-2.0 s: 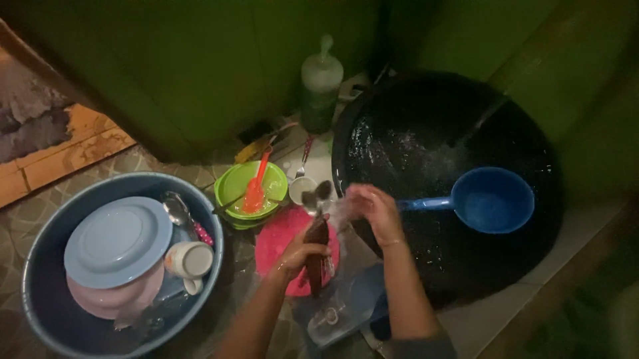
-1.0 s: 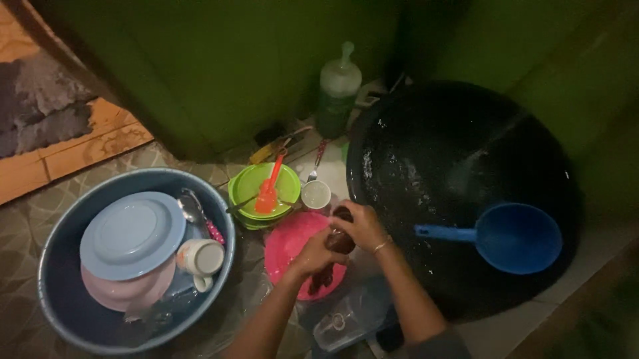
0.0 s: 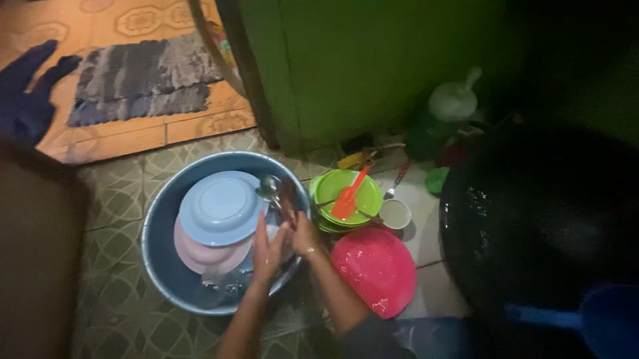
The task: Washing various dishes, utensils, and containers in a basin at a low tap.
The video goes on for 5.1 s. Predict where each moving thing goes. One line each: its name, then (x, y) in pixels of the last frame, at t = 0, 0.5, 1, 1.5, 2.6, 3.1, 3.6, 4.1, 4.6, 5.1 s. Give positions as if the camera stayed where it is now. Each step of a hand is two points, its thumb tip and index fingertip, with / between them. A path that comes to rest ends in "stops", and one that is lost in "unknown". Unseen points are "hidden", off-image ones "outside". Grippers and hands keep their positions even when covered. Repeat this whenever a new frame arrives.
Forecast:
orange spatula bunched with cutlery: (348, 196) (348, 196) (348, 196) (348, 196) (348, 196) (348, 196) (348, 196) (348, 196) (355, 196) (367, 191)
fork with pink patterned handle: (398, 178) (398, 178) (398, 178) (398, 178) (392, 172) (394, 166) (407, 167) (412, 143) (374, 203) (406, 183)
left hand: (286, 226)/(267, 211) (294, 247)/(278, 229) (357, 297)/(358, 274) (361, 298)/(358, 274) (355, 313)/(357, 287) (358, 312)/(357, 281) (364, 316)/(362, 281) (360, 313)/(359, 277) (362, 311)/(361, 277) (361, 306)/(362, 278)
right hand: (286, 226)/(292, 216) (277, 217)/(297, 195) (401, 184)/(400, 180) (386, 192)/(385, 190) (381, 186)/(390, 191) (384, 188)/(386, 187) (396, 191)/(403, 190) (410, 162)/(409, 160) (355, 184)/(347, 177) (374, 192)/(372, 189)

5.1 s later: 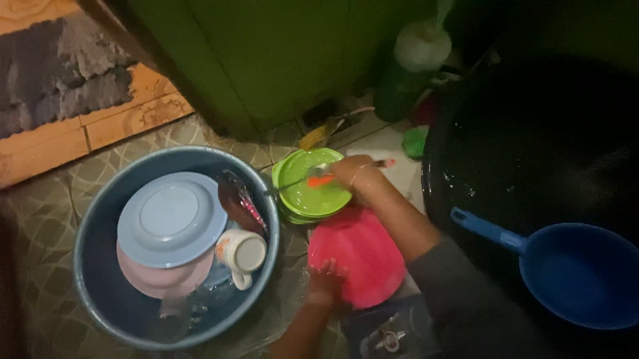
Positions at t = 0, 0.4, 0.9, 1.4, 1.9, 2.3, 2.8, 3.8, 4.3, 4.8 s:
orange spatula bunched with cutlery: (334, 177) (316, 160) (296, 185) (294, 183) (347, 226) (348, 222) (359, 233) (372, 224) (370, 218) (381, 205)
fork with pink patterned handle: (374, 165) hidden hidden hidden hidden hidden (378, 240) (383, 225) (386, 218) hidden
left hand: (348, 298)/(345, 268) (350, 305)/(345, 271) (337, 302)/(336, 268) (346, 307)/(336, 273) (313, 229)/(342, 220) (359, 231)/(380, 234) (381, 238)/(381, 246) (389, 227)/(390, 234) (396, 226)/(394, 232) (390, 227)/(382, 214)
right hand: (341, 179)/(340, 175) (308, 168)/(320, 173) (291, 196)/(300, 192) (285, 203)/(299, 203) (337, 229)/(346, 203) (357, 246)/(366, 219) (457, 184)/(445, 190) (437, 183)/(417, 195) (447, 165)/(434, 168) (369, 211)/(377, 169)

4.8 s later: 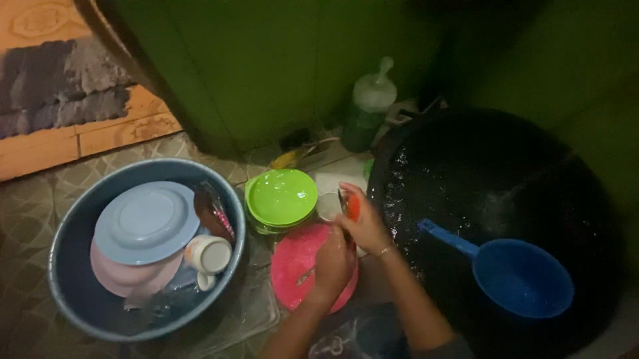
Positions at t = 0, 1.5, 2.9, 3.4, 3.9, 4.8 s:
orange spatula bunched with cutlery: (347, 221) (325, 263) (332, 243) (341, 245) (332, 237) (195, 207)
left hand: (352, 240)/(346, 228) (337, 246)/(337, 252) (339, 231)/(338, 242) (345, 234)/(345, 244) (342, 240)/(339, 243) (207, 199)/(199, 199)
right hand: (333, 223)/(342, 187) (340, 229)/(341, 227) (380, 192)/(379, 182) (362, 206)/(358, 195) (359, 209)/(346, 199) (215, 235)/(219, 217)

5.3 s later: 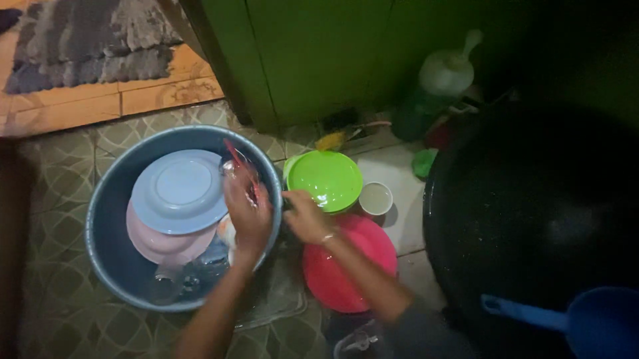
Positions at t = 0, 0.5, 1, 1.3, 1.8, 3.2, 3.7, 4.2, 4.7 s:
clear rectangular plastic lid: (270, 297) (314, 278) (371, 255) (401, 237) (397, 232) (379, 216) (324, 175) (148, 195) (155, 220)
right hand: (290, 210)/(285, 192) (531, 207)/(534, 207) (478, 186)/(454, 188) (498, 206)/(476, 216) (473, 196)/(447, 203) (449, 192)/(437, 186) (386, 193)/(385, 185) (270, 198)/(255, 172) (293, 214)/(296, 189)

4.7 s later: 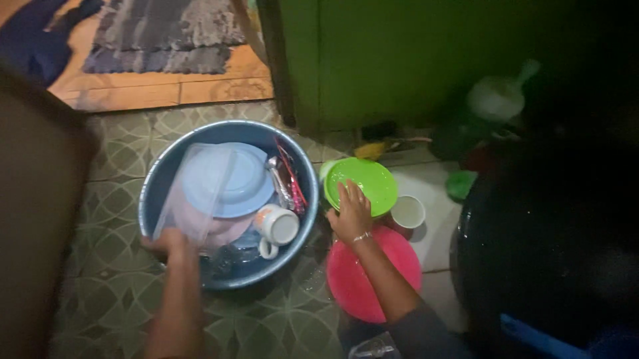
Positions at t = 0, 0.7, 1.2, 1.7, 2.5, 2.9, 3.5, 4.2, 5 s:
green ribbed plastic bowl: (360, 186) (346, 207) (420, 218) (410, 250) (410, 233) (423, 225) (418, 223) (430, 241) (428, 258)
left hand: (173, 226)/(155, 232) (330, 212)/(312, 193) (391, 222)/(384, 196) (399, 220)/(395, 211) (390, 219)/(393, 199) (408, 242)/(406, 203) (397, 233)/(393, 197) (403, 281)/(423, 244) (396, 277)/(430, 277)
right hand: (332, 211)/(338, 187) (358, 201)/(362, 206) (413, 267)/(403, 252) (493, 225)/(472, 230) (509, 223)/(491, 221) (506, 217)/(480, 218) (416, 257)/(409, 245) (511, 231)/(493, 228) (528, 212)/(510, 210)

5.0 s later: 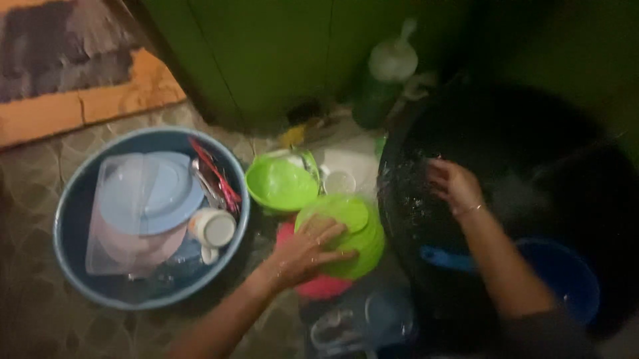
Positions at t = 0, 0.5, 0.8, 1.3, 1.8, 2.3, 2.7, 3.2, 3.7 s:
green ribbed plastic bowl: (341, 235) (335, 225) (332, 221) (320, 211) (276, 195) (152, 197) (151, 198) (135, 194) (135, 194)
green plastic bowl: (282, 182) (282, 182) (282, 182) (282, 182) (282, 182) (269, 193) (276, 188) (307, 214) (332, 225)
left hand: (327, 259)/(355, 252) (323, 247)/(328, 209) (297, 200)/(304, 184) (278, 200)/(289, 195) (285, 221)/(243, 184) (162, 190)/(109, 206) (164, 186)/(120, 202) (279, 216)/(272, 196) (310, 200)/(314, 195)
right hand: (438, 169)/(424, 170) (433, 177)/(425, 178) (348, 196)/(339, 201) (289, 237)/(296, 228) (328, 170)/(313, 173) (273, 222)/(283, 195) (292, 205)/(292, 199) (403, 185)/(405, 182) (440, 173)/(438, 172)

